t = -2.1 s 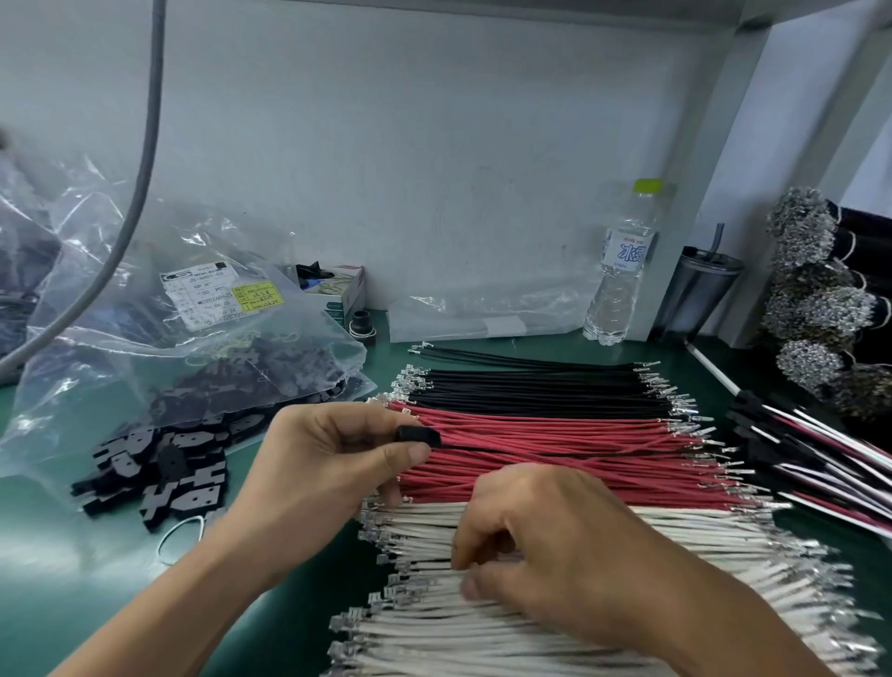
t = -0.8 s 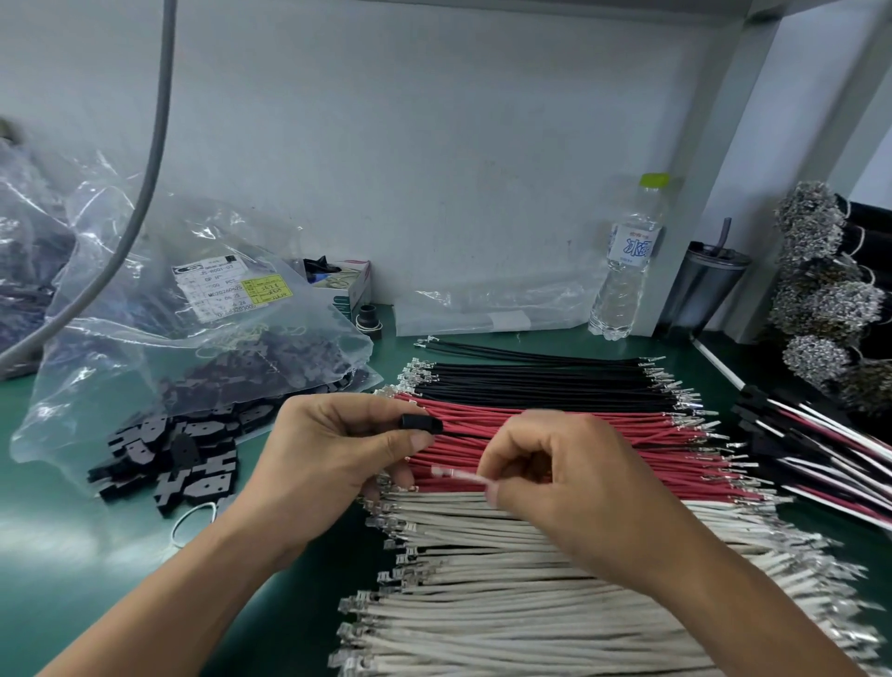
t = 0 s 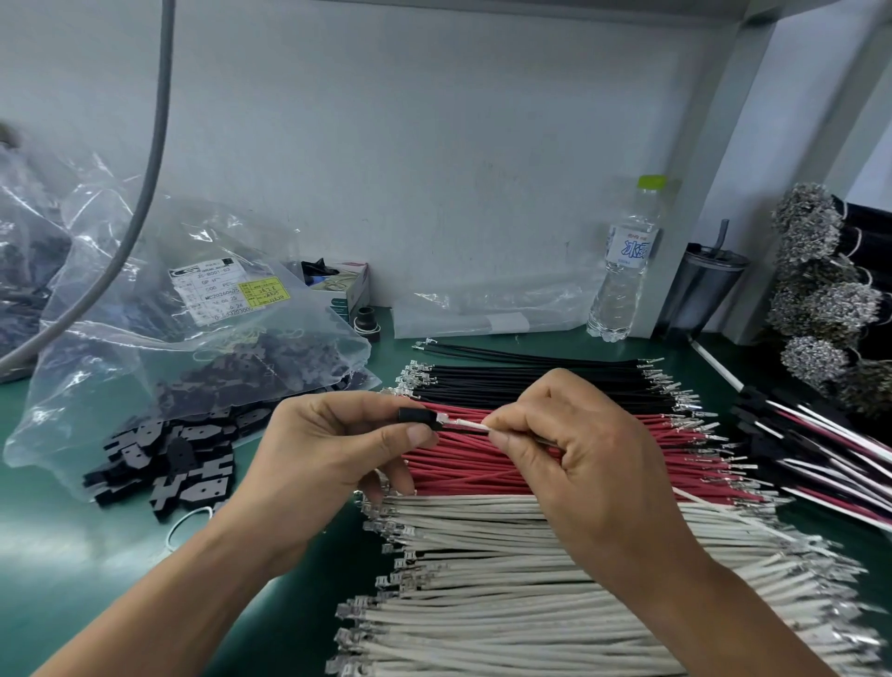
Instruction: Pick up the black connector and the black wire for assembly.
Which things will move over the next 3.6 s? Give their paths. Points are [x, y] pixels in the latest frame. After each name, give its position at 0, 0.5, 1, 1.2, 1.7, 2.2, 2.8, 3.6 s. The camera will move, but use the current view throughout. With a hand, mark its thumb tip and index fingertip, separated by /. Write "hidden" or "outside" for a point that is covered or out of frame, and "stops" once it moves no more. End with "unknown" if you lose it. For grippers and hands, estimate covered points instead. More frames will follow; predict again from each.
black connector with wires: [417, 417] [415, 417] [417, 431] [421, 428] [423, 430] [423, 427] [431, 426] [405, 383]
white wire: [474, 426] [466, 431] [464, 443] [468, 436] [470, 437] [471, 432] [467, 430] [482, 388]
left hand: [425, 441]/[428, 419] [424, 442]/[425, 421] [425, 454]/[428, 429] [435, 452]/[438, 427] [436, 456]/[438, 430] [434, 448]/[438, 426] [450, 446]/[442, 429] [411, 409]/[419, 380]
right hand: [494, 431]/[484, 433] [489, 434]/[483, 438] [484, 445]/[474, 449] [489, 430]/[480, 439] [488, 441]/[479, 450] [492, 427]/[481, 436] [482, 428]/[479, 433] [501, 397]/[494, 395]

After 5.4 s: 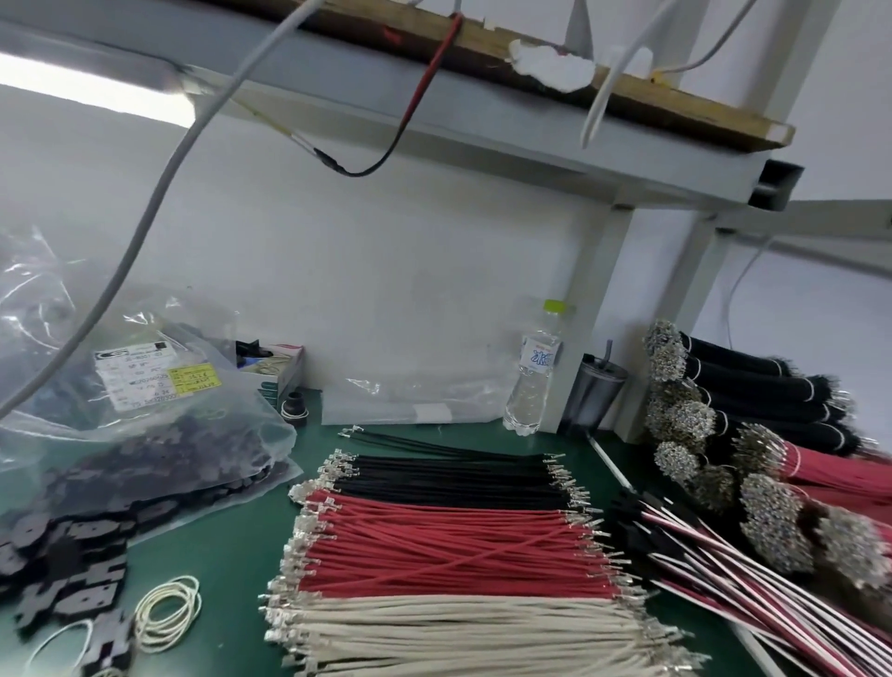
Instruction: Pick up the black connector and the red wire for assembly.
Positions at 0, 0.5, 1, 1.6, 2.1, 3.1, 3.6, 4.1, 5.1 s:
black connector: hidden hidden hidden hidden hidden hidden hidden [255, 504] [344, 530]

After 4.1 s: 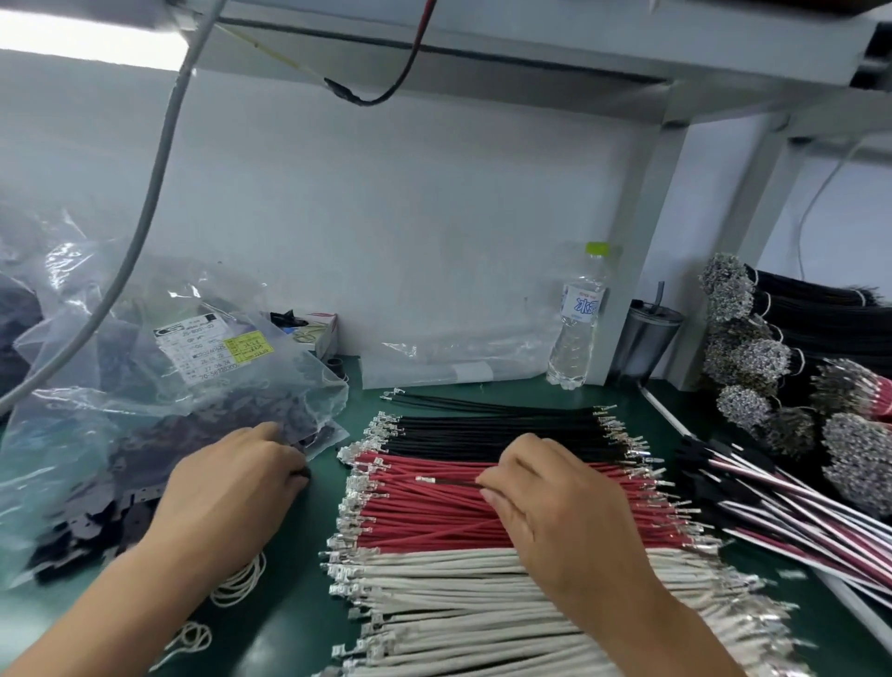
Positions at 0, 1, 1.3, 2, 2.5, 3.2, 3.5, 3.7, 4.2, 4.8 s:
black connector: [301, 473] [391, 495] [396, 499] [400, 504] [371, 474] [375, 462] [386, 476] [377, 475] [385, 485] [386, 502]
black wire: [460, 483] [458, 485] [454, 495] [436, 501] [567, 495] [463, 454] [466, 455] [464, 455] [450, 472] [437, 496]
red wire: hidden hidden hidden hidden hidden [431, 489] [436, 480] [442, 481] [445, 480] [437, 506]
left hand: [316, 467]/[309, 467] [409, 525]/[413, 491] [413, 529]/[416, 495] [422, 526]/[428, 499] [389, 490]/[386, 450] [364, 476]/[373, 465] [389, 480]/[393, 479] [377, 472]/[391, 474] [382, 477]/[395, 484] [391, 500]/[392, 508]
right hand: [483, 494]/[484, 496] [478, 481]/[469, 486] [470, 488]/[467, 491] [446, 487]/[448, 497] [427, 516]/[425, 515] [462, 489]/[448, 485] [463, 489]/[450, 478] [469, 483]/[458, 482] [473, 483]/[461, 478] [463, 505]/[454, 508]

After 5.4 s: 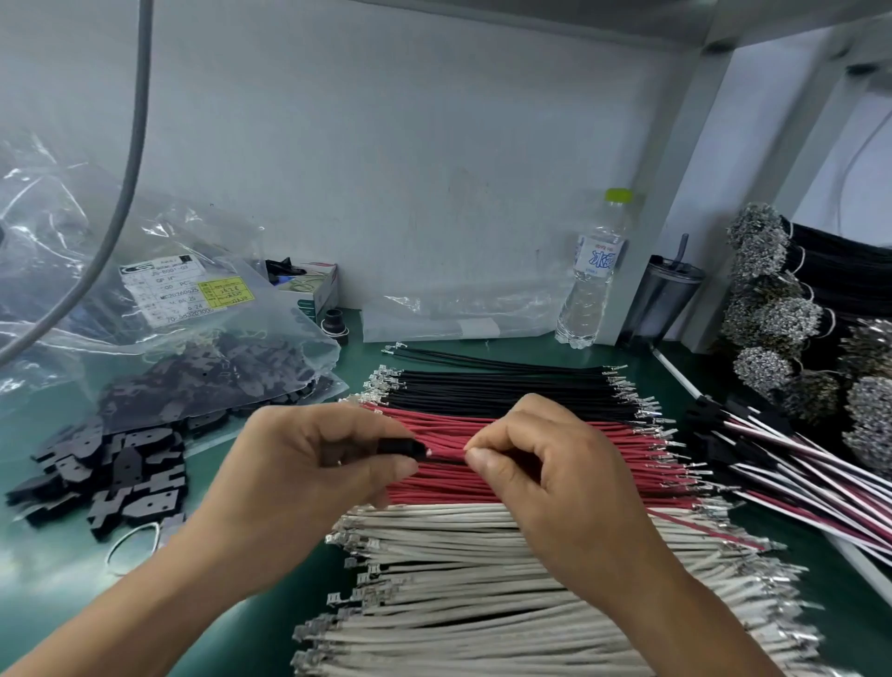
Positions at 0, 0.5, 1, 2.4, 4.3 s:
black connector: [400, 448] [392, 452] [370, 439] [377, 448] hidden
red wire: [449, 458] [433, 467] [649, 508] [677, 517] hidden
left hand: [412, 477]/[416, 436] [408, 479]/[409, 446] [386, 457]/[387, 430] [393, 479]/[395, 443] [258, 399]/[243, 362]
right hand: [471, 444]/[468, 462] [448, 453]/[451, 467] [411, 535]/[418, 530] [454, 444]/[450, 456] [738, 412]/[705, 389]

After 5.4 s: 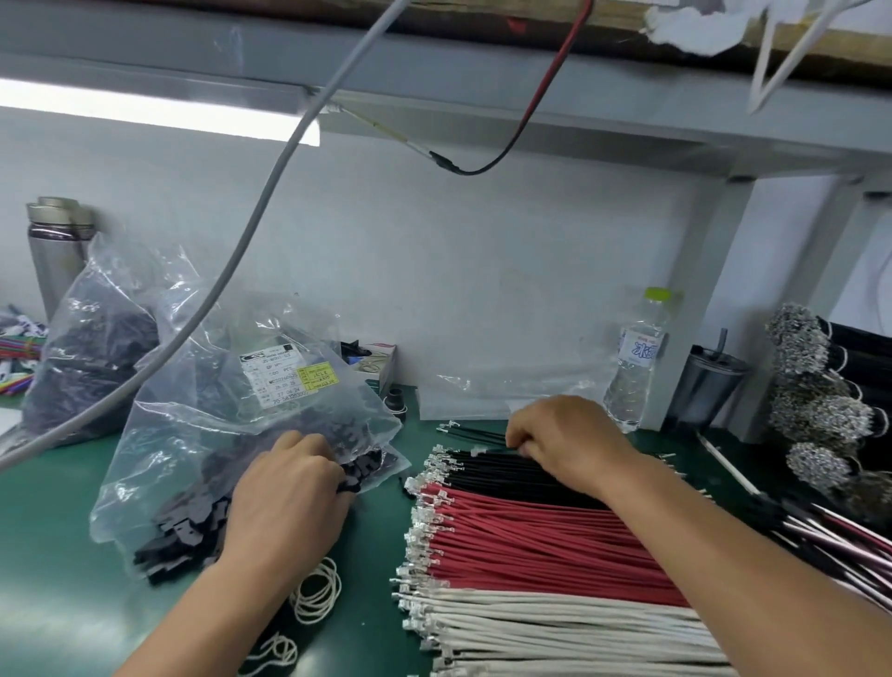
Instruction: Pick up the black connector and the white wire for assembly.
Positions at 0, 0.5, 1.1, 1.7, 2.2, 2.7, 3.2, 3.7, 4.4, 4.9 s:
black connector: [346, 486] [356, 471] [445, 525] [463, 539] [468, 556] [466, 534] [429, 489] [446, 505] [451, 517] [447, 521]
black wire: hidden [538, 411] [531, 520] [529, 533] [509, 554] [496, 529] [486, 485] [492, 502] [501, 513] [491, 523]
red wire: hidden hidden hidden hidden hidden hidden [465, 523] [500, 507] [506, 516] [502, 523]
left hand: [353, 488]/[333, 482] [368, 488]/[369, 475] [465, 548]/[489, 521] [473, 572]/[487, 543] [487, 592]/[493, 554] [471, 566]/[485, 534] [441, 511]/[437, 488] [438, 518]/[451, 506] [446, 524]/[459, 529] [449, 521]/[458, 530]
right hand: [519, 433]/[504, 431] [578, 434]/[556, 411] [551, 516]/[544, 523] [547, 522]/[536, 537] [522, 537]/[519, 558] [508, 513]/[513, 523] [488, 551]/[485, 544] [525, 506]/[516, 504] [520, 515]/[521, 513] [523, 513]/[520, 517]

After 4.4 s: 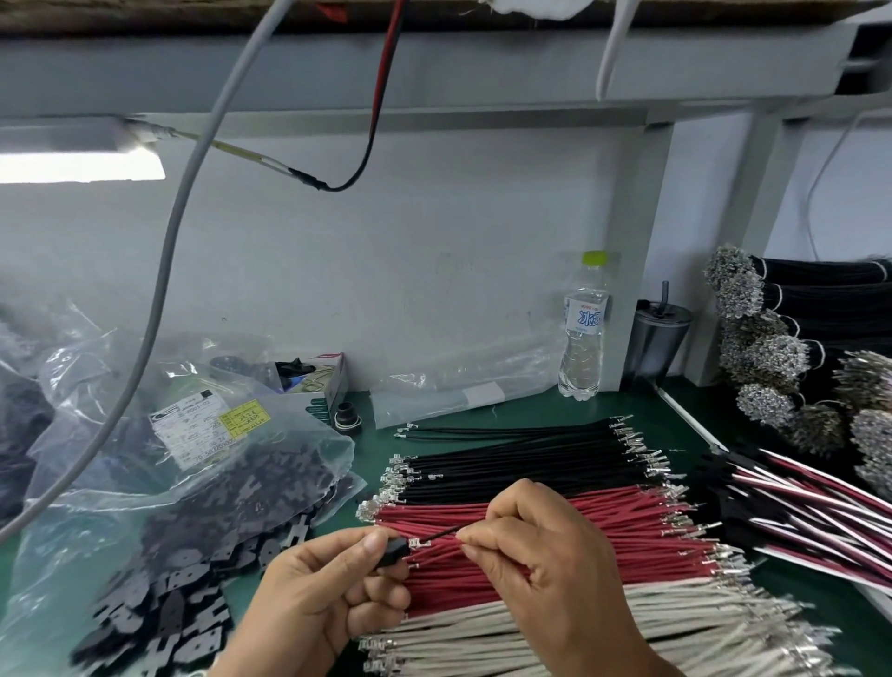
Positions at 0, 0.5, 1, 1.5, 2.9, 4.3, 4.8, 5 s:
black connector: [394, 550] [391, 555] [404, 563] [394, 570] [385, 558] [393, 577] [400, 591] [368, 546]
red wire: [445, 544] [440, 554] [432, 561] [433, 566] hidden hidden hidden hidden
white wire: hidden hidden hidden hidden [438, 561] [431, 577] [428, 593] [454, 546]
left hand: [387, 562]/[407, 557] [389, 559]/[407, 558] [401, 568]/[414, 564] [415, 600]/[418, 563] [403, 592]/[400, 552] [418, 607]/[416, 575] [435, 607]/[422, 584] [389, 576]/[391, 541]
right hand: [458, 541]/[461, 536] [458, 541]/[459, 541] [447, 562]/[447, 556] [448, 564]/[456, 566] [456, 556]/[458, 565] [439, 582]/[441, 579] [434, 581]/[447, 586] [459, 551]/[457, 523]

